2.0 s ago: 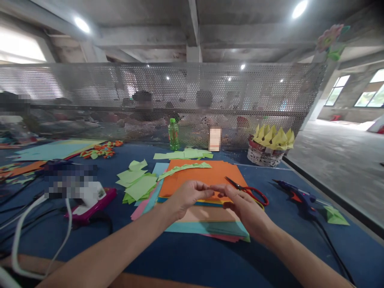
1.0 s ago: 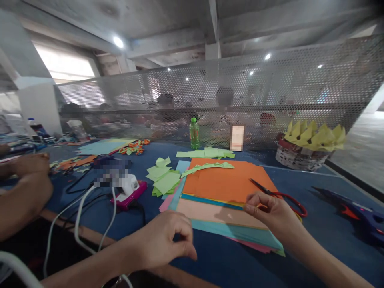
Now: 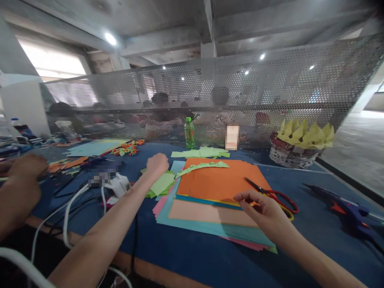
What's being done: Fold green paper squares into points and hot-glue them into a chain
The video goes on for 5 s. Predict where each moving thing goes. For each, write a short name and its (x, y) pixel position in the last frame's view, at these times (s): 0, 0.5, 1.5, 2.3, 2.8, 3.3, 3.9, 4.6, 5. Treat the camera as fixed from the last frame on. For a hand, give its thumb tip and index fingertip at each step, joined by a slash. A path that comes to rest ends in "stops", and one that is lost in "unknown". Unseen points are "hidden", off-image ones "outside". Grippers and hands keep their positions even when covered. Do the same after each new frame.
light green paper square: (195, 186) (229, 207) (226, 209) (222, 206) (220, 204) (225, 207) (223, 205) stops
left hand: (174, 160)/(172, 155) (221, 213)/(226, 219) (221, 227)/(227, 228) (217, 229)/(218, 234) (217, 231)/(221, 228) (226, 252)/(221, 237) (233, 247)/(228, 241) (234, 253)/(234, 237) (242, 280)/(239, 235)
right hand: (240, 199)/(236, 201) (235, 213)/(230, 205) (238, 237)/(231, 222) (234, 228)/(238, 235) (237, 230)/(239, 234) (254, 230)/(241, 224) (244, 220)/(241, 223) (238, 223)/(238, 219) (239, 223)/(238, 212)

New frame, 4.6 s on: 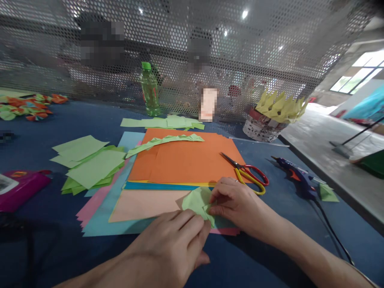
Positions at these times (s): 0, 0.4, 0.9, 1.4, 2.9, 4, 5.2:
light green paper square: (200, 203) (200, 200) (201, 204) (198, 205) (200, 210) (205, 222) (201, 217)
left hand: (209, 250)/(209, 229) (216, 276)/(214, 224) (220, 276)/(212, 231) (221, 273)/(212, 234) (218, 259)/(205, 232) (205, 236)/(202, 213) (196, 223)/(198, 212)
right hand: (213, 208)/(214, 205) (214, 207)/(213, 196) (213, 198)/(209, 195) (212, 205)/(207, 211) (204, 199)/(189, 189) (209, 213)/(199, 211) (215, 219)/(205, 228)

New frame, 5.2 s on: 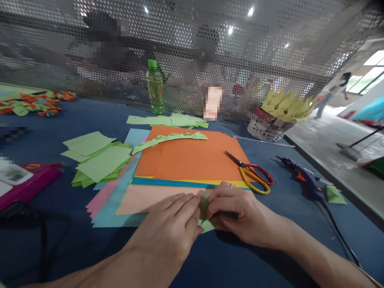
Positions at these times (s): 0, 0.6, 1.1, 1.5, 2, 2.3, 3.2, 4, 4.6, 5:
light green paper square: (205, 214) (206, 214) (205, 212) (205, 213) (205, 212) (206, 212) (208, 217) (208, 208) (204, 206) (203, 205)
left hand: (200, 219)/(202, 208) (193, 222)/(206, 215) (194, 225)/(204, 233) (200, 231)/(207, 231) (197, 245)/(212, 240) (197, 247)/(214, 237) (203, 247)/(206, 237) (210, 237)/(210, 225) (204, 234)/(205, 228) (200, 236)/(204, 232)
right hand: (219, 216)/(210, 224) (217, 221)/(211, 229) (216, 224)/(212, 234) (218, 224)/(214, 235) (219, 223)/(213, 235) (219, 225)/(212, 230) (219, 208)/(212, 208) (226, 211)/(211, 214) (218, 209)/(212, 213) (217, 211)/(213, 214)

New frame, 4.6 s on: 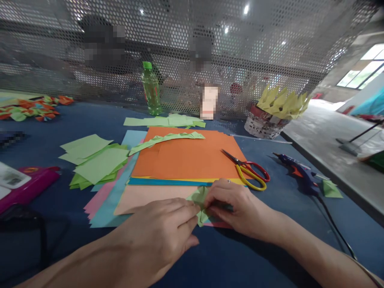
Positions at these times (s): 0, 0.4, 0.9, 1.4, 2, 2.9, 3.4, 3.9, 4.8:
light green paper square: (201, 204) (200, 203) (199, 201) (199, 202) (198, 202) (173, 115) stops
light green paper square: (101, 165) (101, 165) (101, 165) (101, 165) (101, 165) (101, 165) (101, 165) (139, 176) (213, 199)
left hand: (200, 231)/(201, 225) (196, 233)/(200, 229) (194, 252)/(207, 233) (196, 247)/(205, 229) (188, 198)/(192, 184) (174, 116)/(170, 116) (124, 137)/(121, 132) unknown
right hand: (214, 207)/(208, 210) (214, 208)/(209, 211) (213, 207)/(210, 210) (216, 206)/(206, 211) (216, 207)/(211, 215) (216, 199)/(206, 190) (216, 197)/(207, 190) (216, 196)/(206, 192) (222, 185)/(219, 186)

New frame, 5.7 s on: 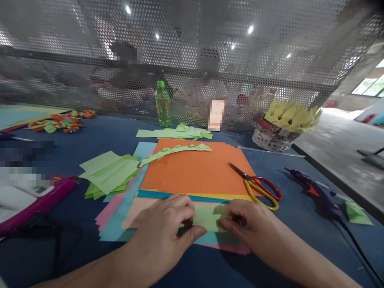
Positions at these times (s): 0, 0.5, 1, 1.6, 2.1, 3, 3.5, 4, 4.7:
left hand: (199, 225)/(186, 233) (195, 220)/(188, 227) (193, 218)/(188, 223) (192, 222)/(196, 207) (191, 220)/(197, 206) (192, 223)/(203, 224) (200, 249)/(206, 238) (198, 247)/(208, 237) (199, 244)/(209, 236)
right hand: (224, 220)/(237, 233) (222, 217)/(224, 224) (222, 218)/(223, 225) (223, 218)/(223, 224) (222, 216)/(223, 222) (224, 217)/(220, 211) (226, 216)/(221, 209) (223, 218)/(221, 216) (221, 216)/(225, 214)

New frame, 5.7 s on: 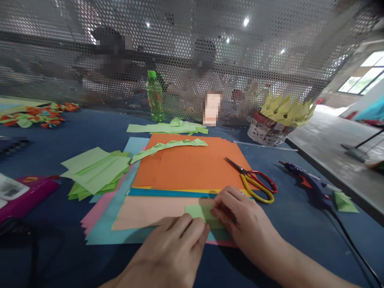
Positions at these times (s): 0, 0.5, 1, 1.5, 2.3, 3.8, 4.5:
light green paper square: (205, 215) (204, 215) (204, 214) (205, 215) (205, 215) (203, 222) (203, 223)
left hand: (197, 239)/(206, 232) (199, 243)/(204, 235) (198, 237)/(203, 236) (192, 240)/(199, 242) (178, 247)/(187, 245) (177, 203)/(187, 207) (182, 208)/(193, 213)
right hand: (218, 208)/(218, 214) (218, 208)/(219, 214) (216, 213)/(217, 208) (220, 221)/(215, 208) (209, 221)/(215, 208) (203, 236)/(204, 212) (212, 228)/(203, 215)

